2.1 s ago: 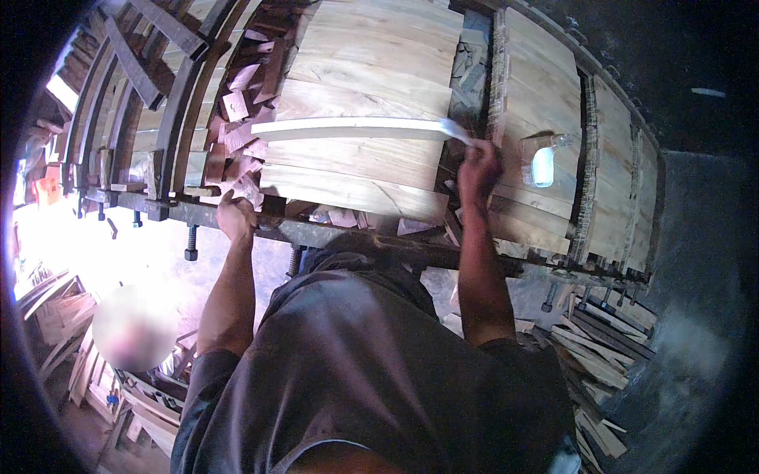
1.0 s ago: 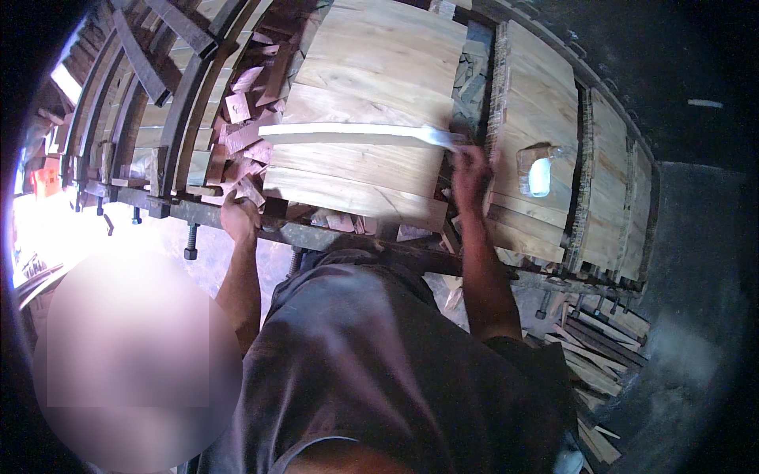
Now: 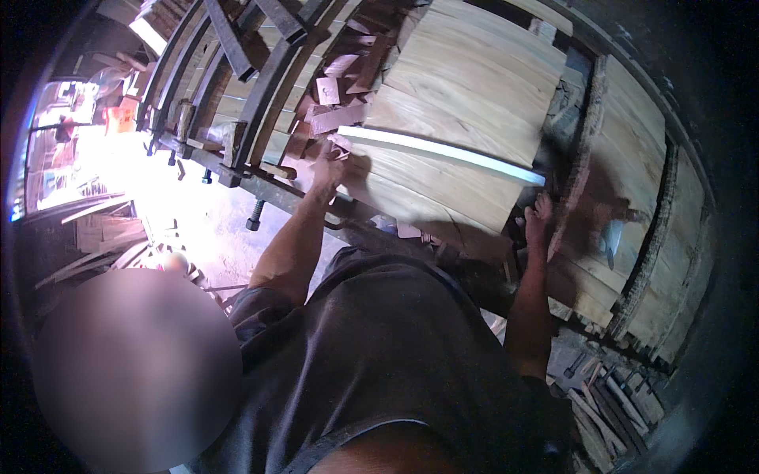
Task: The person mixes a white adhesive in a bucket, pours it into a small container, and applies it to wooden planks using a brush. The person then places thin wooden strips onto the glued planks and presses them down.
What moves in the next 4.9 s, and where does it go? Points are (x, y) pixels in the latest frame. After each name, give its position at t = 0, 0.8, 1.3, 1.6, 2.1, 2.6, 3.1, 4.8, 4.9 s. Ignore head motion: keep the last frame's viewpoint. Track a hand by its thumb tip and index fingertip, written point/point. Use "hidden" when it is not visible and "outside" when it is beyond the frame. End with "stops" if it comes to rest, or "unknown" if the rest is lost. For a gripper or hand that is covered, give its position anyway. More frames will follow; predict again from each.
pale tan wooden plank: (441, 154) (502, 16) (512, 9) (505, 1) outside outside (527, 30) stops
grey-streaked wooden plank: (498, 33) (498, 33) (498, 33) (498, 33) (498, 33) (498, 33) (498, 32) (430, 166) (433, 168)
left hand: (344, 155)/(340, 142) (438, 14)/outside outside (466, 1)/outside (466, 2)/outside (470, 2)/outside (443, 4)/outside (328, 178)/(301, 150) (328, 178)/(302, 150)
right hand: (530, 206)/(539, 197) (577, 73)/(580, 79) (566, 54)/(575, 58) (566, 52)/(579, 56) (563, 51)/(581, 53) (562, 51)/(585, 54) (570, 64)/(571, 66) (563, 200)/(562, 173) (559, 205)/(560, 174)

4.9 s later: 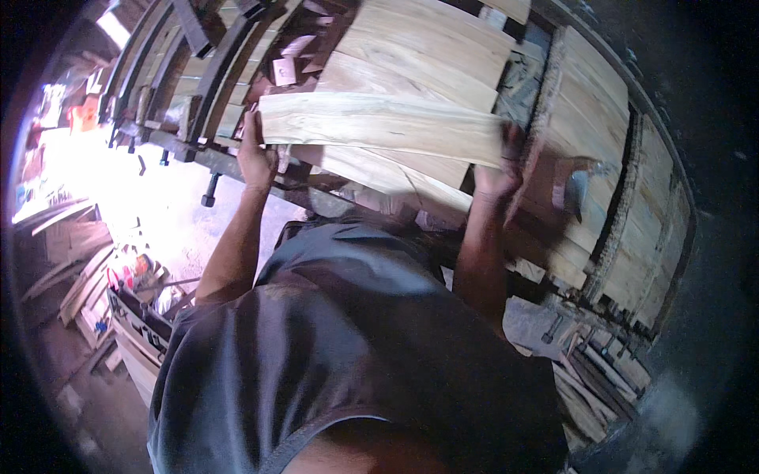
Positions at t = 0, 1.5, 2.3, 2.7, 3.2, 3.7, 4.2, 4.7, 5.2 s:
small glue brush: (576, 207) (569, 193) (556, 209) (554, 218) (339, 116) (352, 121) (443, 143) (489, 158) (413, 137)
grey-streaked wooden plank: (382, 123) (386, 138) (380, 134) stops
left hand: (276, 139)/(251, 111) (296, 134)/(295, 112) (271, 161)/(259, 139) (273, 147)/(262, 145) (273, 152)/(271, 147) (272, 152)/(269, 146) (275, 147)/(263, 143) (270, 157)/(259, 145) (275, 152)/(265, 143)
right hand: (514, 155)/(515, 127) (574, 198)/(575, 199) (562, 229)/(564, 230) (559, 219)/(552, 217) (362, 102)/(366, 102) (373, 111)/(379, 109) (463, 141)/(465, 138) (525, 167)/(529, 165) (426, 137)/(427, 135)

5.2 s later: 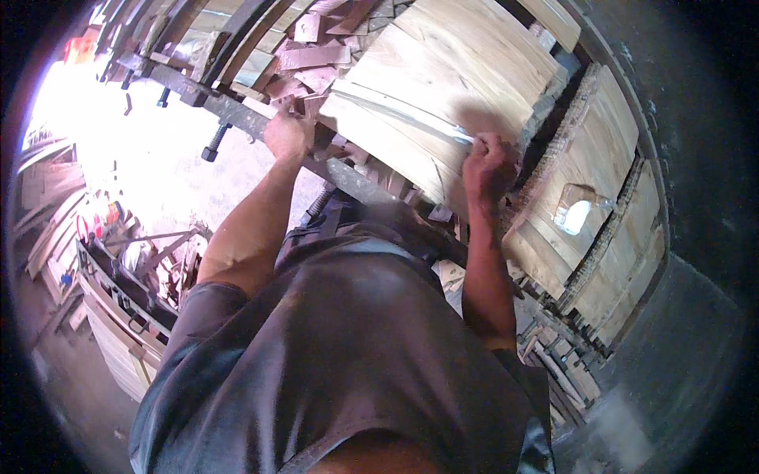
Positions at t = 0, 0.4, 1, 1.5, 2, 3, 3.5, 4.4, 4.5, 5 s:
small glue brush: (465, 136) (365, 101) (390, 84) (366, 85) (355, 87) (498, 159) (428, 125) (574, 228) stops
grey-streaked wooden plank: (415, 120) (415, 120) (415, 120) (415, 120) (415, 120) (415, 120) (415, 120) (423, 137) (408, 132) (453, 90)
left hand: (303, 116)/(291, 103) (304, 119)/(297, 103) (304, 115)/(298, 104) (301, 119)/(294, 104) (298, 118)/(291, 105) (288, 118)/(278, 103) (288, 120)/(277, 104) (309, 111)/(306, 98) (301, 113)/(306, 103) (367, 54)/(365, 42)
right hand: (477, 140)/(479, 139) (376, 95)/(380, 91) (400, 79)/(405, 78) (378, 82)/(382, 78) (379, 92)/(374, 85) (506, 176)/(507, 172) (440, 138)/(441, 129) (541, 217)/(550, 216) (511, 199)/(521, 193) (530, 143)/(528, 146)

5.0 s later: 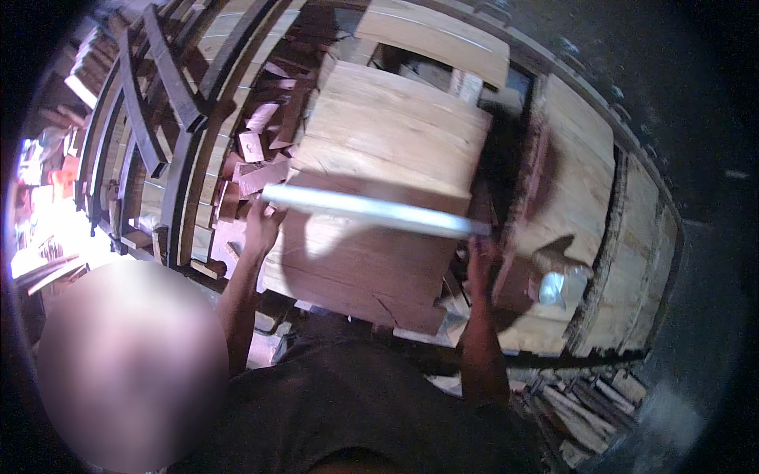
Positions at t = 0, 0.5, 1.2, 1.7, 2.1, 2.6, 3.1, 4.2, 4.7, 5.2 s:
grey-streaked wooden plank: (377, 213) (428, 70) (422, 77) (421, 74) (418, 70) (416, 67) (429, 73) stops
tapered pale wooden plank: (409, 95) (409, 95) (409, 95) (409, 95) (409, 95) (409, 95) (410, 102) (287, 219) (253, 292) (231, 349)
left hand: (284, 208)/(280, 194) (348, 57)/(343, 48) (369, 66)/(340, 44) (371, 65)/(341, 43) (370, 66)/(343, 42) (370, 63)/(337, 40) (343, 75)/(337, 68) (175, 220)/(152, 192) (145, 296)/(113, 268) (149, 337)/(115, 306)
right hand: (475, 238)/(478, 235) (505, 104)/(510, 108) (501, 106)/(509, 113) (497, 103)/(512, 113) (487, 97)/(509, 109) (485, 98)/(508, 109) (489, 129)/(493, 133) (496, 223)/(495, 190) (458, 265)/(473, 233) (416, 338)/(430, 300)

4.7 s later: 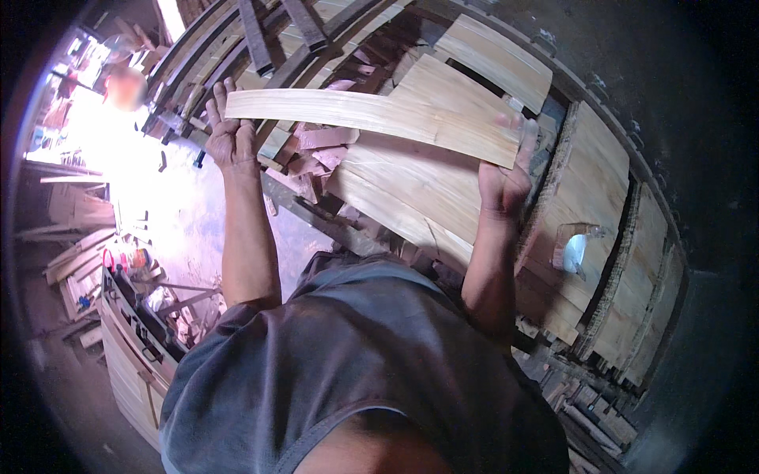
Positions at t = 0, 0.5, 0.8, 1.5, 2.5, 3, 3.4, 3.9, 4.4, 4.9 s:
tapered pale wooden plank: (377, 114) (347, 134) (335, 153) (330, 157) (370, 143) (406, 161) (420, 198) (410, 186) stops
left hand: (237, 120)/(209, 98) (215, 156)/(187, 130) (218, 167)/(196, 141) (225, 162)/(223, 150) (274, 142)/(268, 116) (313, 140)/(317, 130) (345, 158)/(340, 161) (303, 174)/(297, 164) (279, 193)/(273, 184) (295, 185)/(289, 182)
right hand: (521, 147)/(531, 125) (503, 156)/(516, 120) (488, 164)/(493, 141) (454, 159)/(452, 143) (478, 192)/(495, 165) (492, 201)/(495, 188) (494, 225)/(495, 221) (575, 284)/(589, 277) (572, 261)/(573, 262) (579, 276)/(573, 277)

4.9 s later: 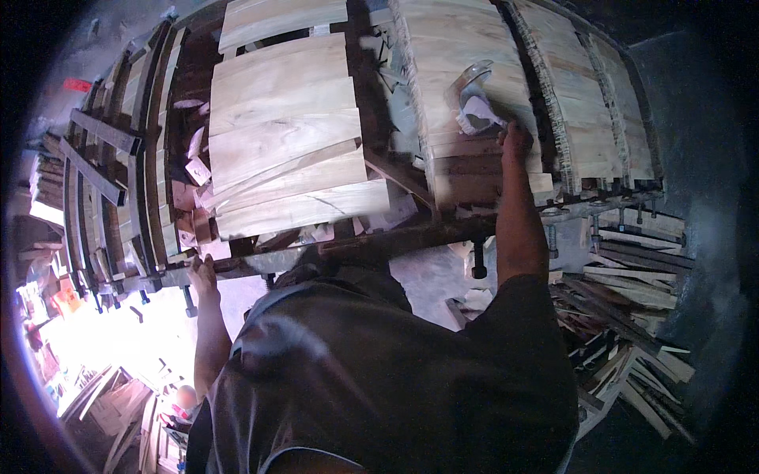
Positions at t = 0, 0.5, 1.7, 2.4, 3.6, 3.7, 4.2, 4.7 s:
small glue brush: (492, 118) (499, 137) (239, 181) (314, 153) (291, 159) (278, 166) (204, 198) (265, 174)
right hand: (507, 121)/(503, 127) (512, 151)/(510, 157) (240, 167)/(248, 166) (323, 144)/(326, 143) (310, 155)/(302, 144) (289, 162)/(283, 151) (212, 193)/(205, 186) (275, 173)/(265, 164)

